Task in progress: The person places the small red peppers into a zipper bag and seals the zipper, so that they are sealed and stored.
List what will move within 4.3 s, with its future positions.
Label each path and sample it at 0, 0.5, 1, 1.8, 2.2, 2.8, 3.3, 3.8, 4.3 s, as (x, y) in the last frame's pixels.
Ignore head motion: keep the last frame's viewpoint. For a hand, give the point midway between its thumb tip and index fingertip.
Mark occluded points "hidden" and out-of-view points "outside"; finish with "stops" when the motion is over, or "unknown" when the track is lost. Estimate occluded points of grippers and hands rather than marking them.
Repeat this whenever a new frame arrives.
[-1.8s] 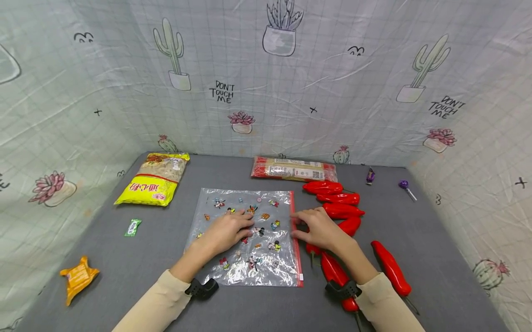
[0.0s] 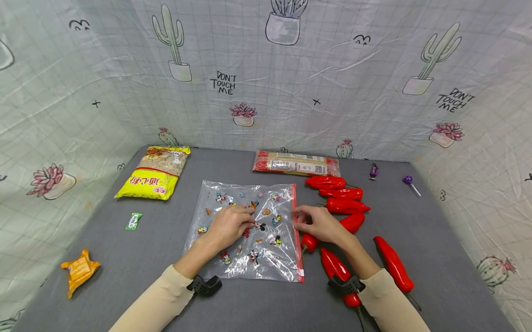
left hand: (253, 225) (252, 220) (250, 213) (243, 206) (234, 198) (241, 205) (239, 204) (241, 205) (244, 212)
right hand: (292, 221) (294, 218) (295, 213) (294, 227) (292, 227) (286, 236) (283, 240) (276, 248) (281, 260)

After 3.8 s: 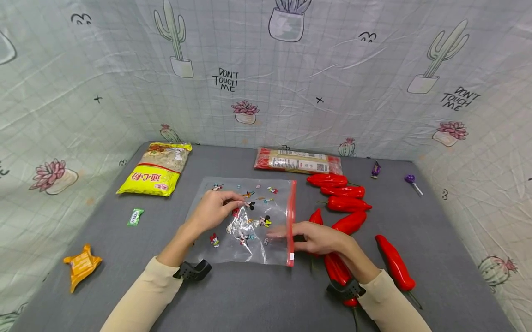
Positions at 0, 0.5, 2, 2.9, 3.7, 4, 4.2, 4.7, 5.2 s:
small red pepper: (347, 204) (347, 204) (347, 204) (341, 200) (331, 196) (314, 201) (302, 206) (282, 203) (277, 199)
right hand: (277, 246) (282, 258) (323, 208) (331, 200) (336, 195) (323, 202) (312, 207) (294, 207) (293, 202)

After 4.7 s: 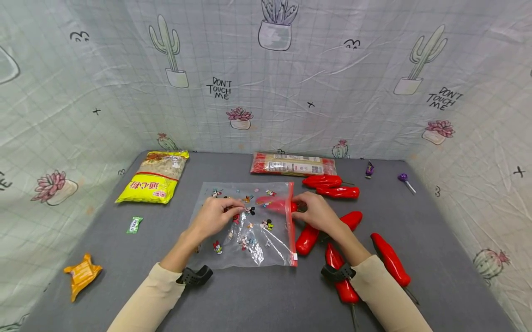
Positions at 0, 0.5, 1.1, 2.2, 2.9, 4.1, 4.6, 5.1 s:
small red pepper: (277, 204) (272, 201) (244, 197) stops
small red pepper: (340, 193) (340, 193) (340, 193) (340, 194) (330, 200) (289, 204) (276, 210) (270, 219)
right hand: (290, 208) (289, 204) (307, 193) (351, 195) (343, 199) (301, 203) (285, 213) (290, 206)

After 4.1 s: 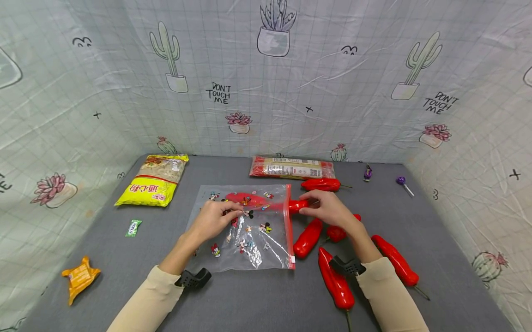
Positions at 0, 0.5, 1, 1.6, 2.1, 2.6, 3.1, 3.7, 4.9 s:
small red pepper: (287, 207) (274, 213) (268, 222) (265, 227) stops
small red pepper: (321, 184) (321, 184) (321, 184) (321, 184) (321, 184) (321, 187) (323, 188) (319, 199) (270, 214)
right hand: (299, 206) (283, 215) (289, 209) (317, 193) (327, 190) (331, 192) (335, 192) (335, 199) (287, 213)

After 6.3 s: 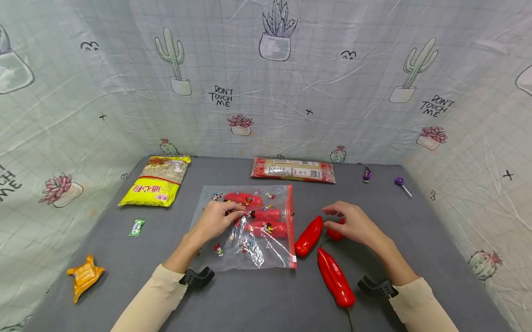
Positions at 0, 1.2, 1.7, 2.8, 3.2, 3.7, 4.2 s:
small red pepper: (339, 230) (340, 214) (340, 211) (304, 226) (280, 228) (257, 241) (257, 241)
right hand: (323, 219) (344, 220) (349, 217) (315, 227) (288, 229) (276, 237) (286, 226)

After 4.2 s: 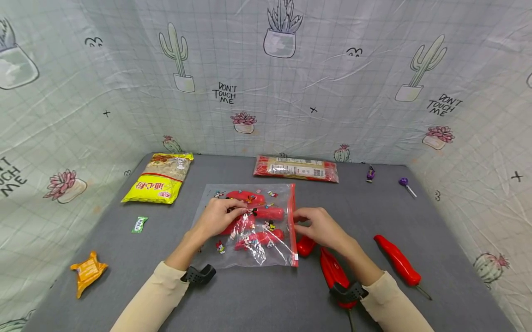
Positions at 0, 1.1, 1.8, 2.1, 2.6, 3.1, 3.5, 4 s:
small red pepper: (307, 242) (317, 233) (332, 214) (337, 211) (338, 217) (320, 223) (301, 223) (290, 221)
right hand: (289, 225) (303, 244) (325, 224) (336, 223) (348, 224) (333, 225) (317, 221) (303, 223)

